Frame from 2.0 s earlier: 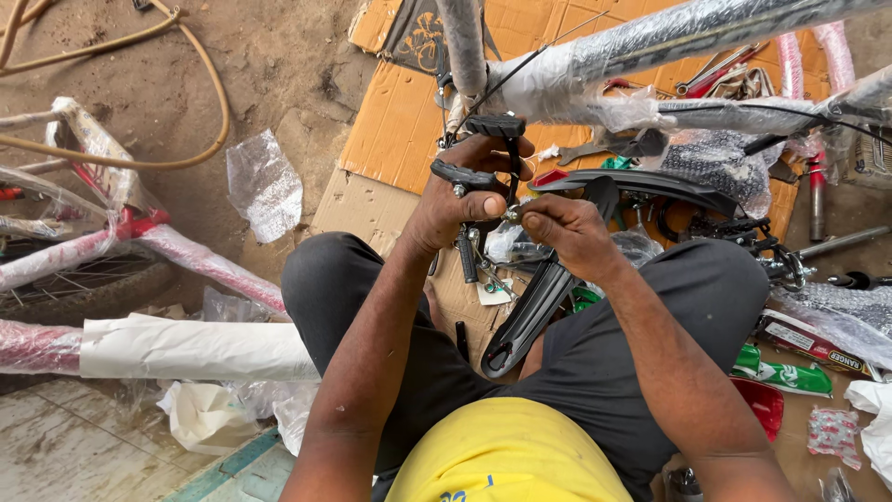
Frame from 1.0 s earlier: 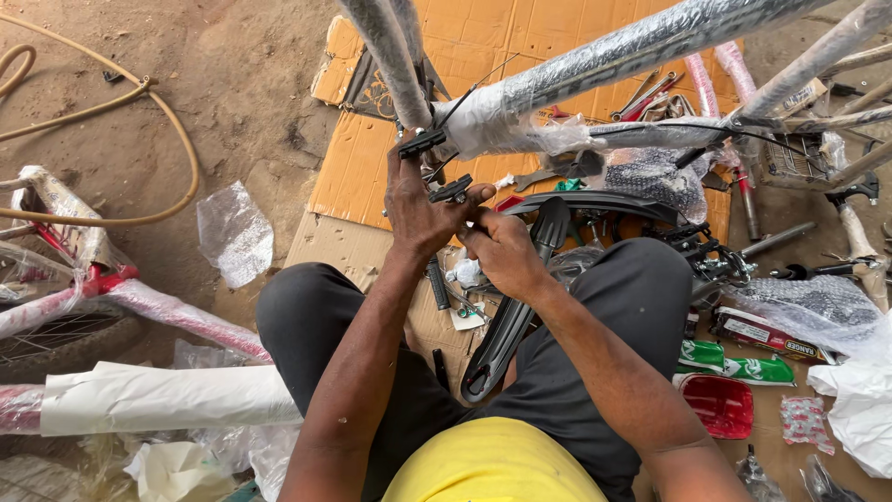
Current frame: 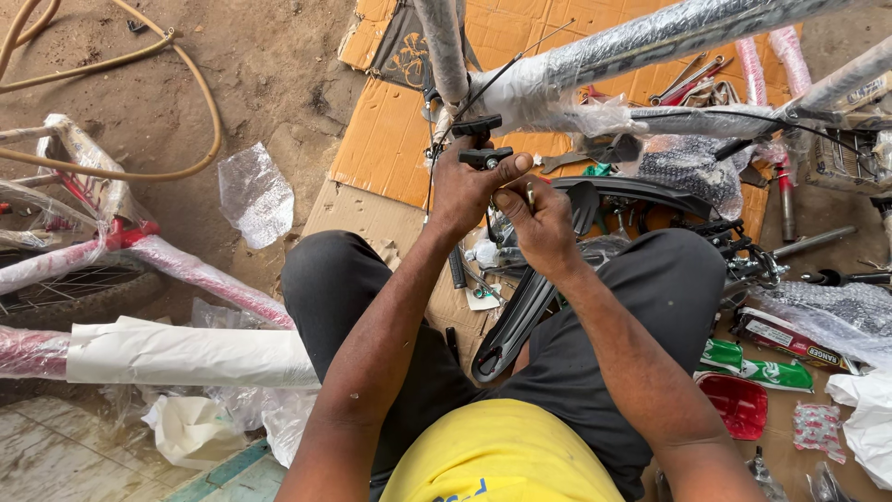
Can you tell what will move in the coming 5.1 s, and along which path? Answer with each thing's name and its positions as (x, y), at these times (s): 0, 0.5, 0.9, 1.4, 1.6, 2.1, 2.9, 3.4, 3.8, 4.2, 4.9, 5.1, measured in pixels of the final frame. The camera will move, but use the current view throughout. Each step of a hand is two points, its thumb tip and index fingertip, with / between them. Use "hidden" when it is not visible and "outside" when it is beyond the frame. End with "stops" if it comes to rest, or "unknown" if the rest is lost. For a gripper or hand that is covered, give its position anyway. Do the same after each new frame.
black bicycle brake caliper: (484, 153) (473, 151) (446, 146) (396, 142) (409, 142) (426, 134) (445, 138) (416, 125) (381, 132) (367, 146) (383, 142) (381, 139)
small metal nut and washers: (530, 195) (548, 203) (526, 178) (457, 188) (471, 191) (493, 183) (480, 204) (503, 196) (488, 179) (471, 160) (491, 143) (495, 145)
black brake cable: (495, 78) (495, 78) (495, 78) (495, 78) (495, 78) (495, 78) (495, 78) (495, 78) (495, 78) (471, 102) (477, 98) (477, 92)
left hand: (528, 162)/(496, 153) (516, 149)/(492, 148) (484, 131)/(469, 134) (428, 124)/(429, 137) (442, 128)/(430, 123) (465, 125)/(423, 105) (494, 140)/(435, 127) (435, 110)/(429, 106) (386, 114)/(387, 110) (349, 121)/(364, 120) (375, 121)/(379, 109) (372, 119)/(376, 106)
right hand: (499, 195)/(495, 195) (505, 202)/(505, 193) (488, 183)/(486, 182) (430, 193)/(440, 195) (443, 195)/(452, 199) (462, 187)/(471, 185) (481, 188)/(474, 180) (478, 202)/(477, 202) (541, 62)/(538, 77) (450, 158)/(446, 172) (474, 134)/(448, 140) (466, 140)/(458, 131)

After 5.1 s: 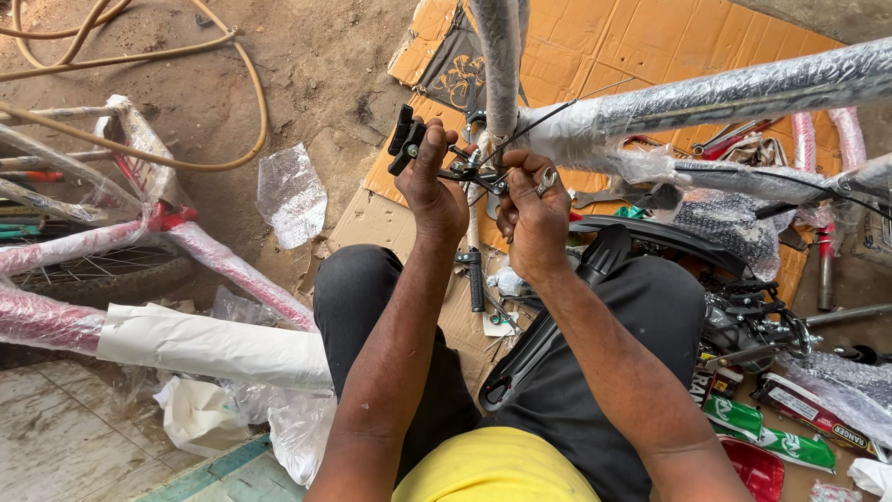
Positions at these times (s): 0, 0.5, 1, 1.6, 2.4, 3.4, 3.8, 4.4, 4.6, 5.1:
black bicycle brake caliper: (435, 158) (432, 157) (437, 161) (411, 130) (356, 152) (377, 150) (401, 151) (411, 149) stops
black brake cable: (532, 125) (533, 128) (525, 131) (535, 131) (460, 193) (464, 194) (464, 196) (465, 213) stops
left hand: (431, 138)/(433, 125) (429, 139)/(422, 123) (438, 147)/(424, 126) (406, 103)/(406, 91) (311, 123)/(341, 120) (354, 125)/(368, 116) (395, 126)/(401, 121) (414, 124)/(414, 128) (413, 126)/(412, 126) (413, 125)/(420, 130)
right hand: (520, 171)/(511, 161) (518, 177)/(504, 169) (507, 168)/(494, 168) (580, 100)/(586, 93) (472, 179)/(464, 166) (476, 181)/(469, 172) (469, 192)/(466, 175) (463, 175)/(464, 170) stops

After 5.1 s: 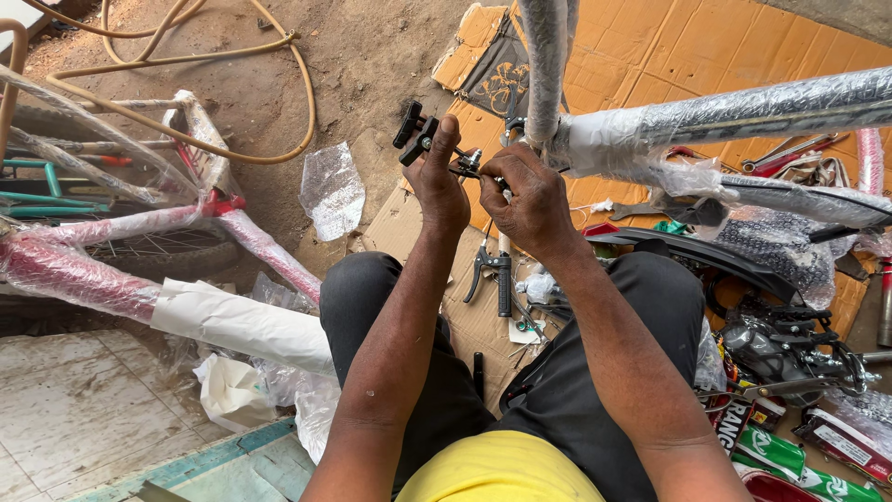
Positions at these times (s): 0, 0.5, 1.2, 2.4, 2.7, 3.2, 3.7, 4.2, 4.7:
left hand: (448, 126)/(454, 132) (449, 127)/(449, 134) (443, 129)/(454, 131) (444, 128)/(457, 135) (444, 128)/(455, 136) (433, 127)/(445, 132) stops

